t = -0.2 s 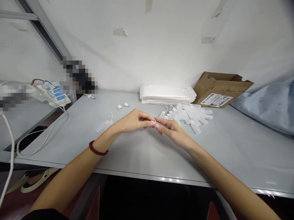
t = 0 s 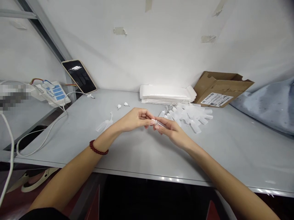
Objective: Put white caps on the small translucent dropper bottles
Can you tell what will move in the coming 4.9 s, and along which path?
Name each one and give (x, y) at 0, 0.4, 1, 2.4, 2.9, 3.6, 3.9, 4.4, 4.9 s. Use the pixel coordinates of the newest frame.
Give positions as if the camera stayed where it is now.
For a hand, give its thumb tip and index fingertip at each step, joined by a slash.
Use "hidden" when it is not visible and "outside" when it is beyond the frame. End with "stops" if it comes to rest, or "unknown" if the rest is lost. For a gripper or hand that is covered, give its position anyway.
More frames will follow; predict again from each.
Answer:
small translucent dropper bottle: (158, 123) (156, 126) (160, 124) (158, 125) (161, 125) (161, 123) (189, 103) hidden hidden
white nozzle cap: (153, 122) (152, 125) (155, 120) (155, 123) (156, 122) (157, 122) (184, 101) hidden hidden
left hand: (157, 123)/(155, 123) (155, 123)/(150, 128) (157, 116)/(156, 120) (158, 120)/(150, 130) (158, 119)/(153, 129) (159, 120)/(151, 128) (144, 107)/(143, 109) (121, 108)/(125, 106) (121, 107)/(124, 108)
right hand: (155, 126)/(148, 119) (153, 129)/(146, 120) (157, 123)/(151, 121) (156, 125)/(153, 112) (159, 120)/(152, 118) (159, 119)/(155, 118) (183, 105)/(185, 99) (190, 105)/(205, 90) (159, 117)/(160, 108)

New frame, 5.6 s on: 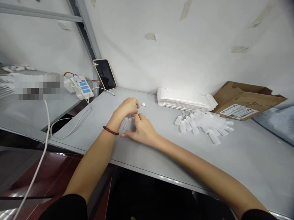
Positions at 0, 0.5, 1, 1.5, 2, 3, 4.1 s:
small translucent dropper bottle: (129, 124) (128, 124) (129, 124) (175, 123) (175, 126) (172, 126) (176, 125)
white nozzle cap: hidden hidden hidden (162, 107) (171, 117) (169, 118) (172, 120)
left hand: (135, 112)/(138, 109) (139, 101)/(138, 99) (140, 97)/(138, 96) (163, 105)/(163, 103) (172, 114)/(170, 113) (170, 119)/(168, 116) (175, 120)/(169, 124)
right hand: (121, 135)/(130, 118) (121, 131)/(129, 117) (126, 131)/(128, 118) (172, 129)/(173, 116) (173, 134)/(171, 117) (172, 134)/(166, 132) (176, 128)/(180, 130)

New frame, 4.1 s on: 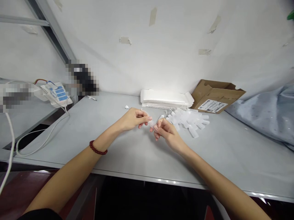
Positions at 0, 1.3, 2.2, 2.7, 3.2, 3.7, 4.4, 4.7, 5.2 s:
small translucent dropper bottle: (152, 125) (155, 124) (155, 123) (187, 112) hidden hidden hidden hidden hidden
small translucent dropper bottle: (105, 130) (105, 130) (105, 130) (105, 130) (105, 130) (110, 138) (127, 132) (134, 129) (146, 124)
white nozzle cap: (127, 107) (127, 107) (127, 107) (127, 107) (126, 111) hidden hidden hidden (141, 113)
left hand: (154, 120)/(149, 124) (153, 117)/(148, 121) (153, 117)/(149, 124) (126, 108)/(130, 107) (126, 111)/(130, 111) (124, 112)/(129, 113) (122, 113)/(127, 115) (121, 113)/(127, 115) (143, 114)/(144, 112)
right hand: (154, 127)/(160, 128) (153, 126)/(153, 127) (156, 122)/(154, 129) (182, 109)/(185, 108) (138, 129)/(139, 124) (103, 141)/(119, 133) (104, 137)/(112, 131) (115, 135)/(114, 133) (151, 123)/(145, 121)

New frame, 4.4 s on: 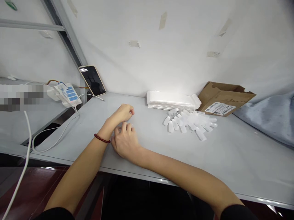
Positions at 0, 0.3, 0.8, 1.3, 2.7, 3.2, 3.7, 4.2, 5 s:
small translucent dropper bottle: (134, 132) (142, 129) (154, 125) (161, 122) (162, 119) (163, 119) (157, 123) (156, 123) (157, 127)
white nozzle cap: hidden hidden (150, 114) hidden hidden hidden (156, 115) (160, 117) (162, 119)
left hand: (129, 113)/(134, 115) (128, 113)/(133, 115) (151, 115)/(151, 112) (160, 123)/(156, 128) (163, 119)/(159, 126) (155, 114)/(159, 117) (155, 107)/(159, 110) (158, 110)/(161, 113) (159, 114)/(159, 109)
right hand: (113, 136)/(119, 131) (123, 134)/(121, 133) (159, 124)/(153, 122) (164, 121)/(158, 119) (164, 119)/(161, 110) (166, 118)/(163, 111) (158, 125)/(159, 115) (157, 127)/(158, 115) (159, 124)/(168, 123)

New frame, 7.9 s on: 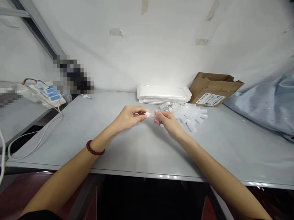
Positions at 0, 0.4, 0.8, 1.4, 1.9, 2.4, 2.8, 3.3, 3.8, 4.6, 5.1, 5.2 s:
small translucent dropper bottle: (152, 116) (151, 113) (152, 113) (153, 114) (151, 114) (152, 115) (150, 115) (174, 103) (183, 105) hidden hidden hidden
left hand: (149, 116)/(150, 116) (149, 110)/(145, 117) (149, 110)/(147, 115) (151, 112)/(148, 116) (151, 110)/(144, 121) (151, 115)/(148, 122) (150, 112)/(148, 118) (150, 112)/(147, 119) (150, 116)/(147, 121) (149, 116)/(147, 121) (148, 115)/(148, 114) (147, 112)/(147, 107)
right hand: (154, 109)/(157, 122) (154, 110)/(155, 121) (154, 110)/(152, 117) (154, 110)/(152, 117) (153, 115)/(149, 113) (154, 111)/(148, 116) (149, 118)/(145, 115) (173, 103)/(171, 99) (179, 103)/(177, 100) (157, 119)/(156, 117) (157, 115)/(157, 112) (157, 115)/(155, 112)

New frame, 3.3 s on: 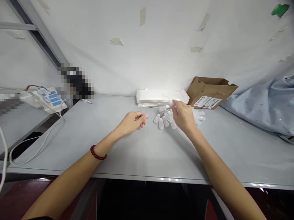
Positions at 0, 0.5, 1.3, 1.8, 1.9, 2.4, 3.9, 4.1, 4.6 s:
small translucent dropper bottle: (173, 106) (181, 108) hidden hidden hidden hidden hidden hidden hidden
translucent dropper bottle with white cap: (157, 119) (157, 119) (158, 118) (160, 119) (160, 123) (157, 129) stops
left hand: (149, 116)/(147, 122) (150, 119)/(147, 124) (149, 120)/(147, 125) (148, 118)/(148, 118) (147, 115)/(146, 111) (145, 110)/(145, 112) (148, 116)/(148, 119) (148, 118)/(147, 120) (149, 121)/(148, 125)
right hand: (172, 107)/(170, 103) (177, 106)/(176, 103) (156, 122)/(156, 120) (157, 118)/(156, 115) (157, 118)/(155, 116) (154, 120)/(149, 120) (155, 119)/(151, 120) (155, 120)/(151, 120) (155, 122)/(151, 123)

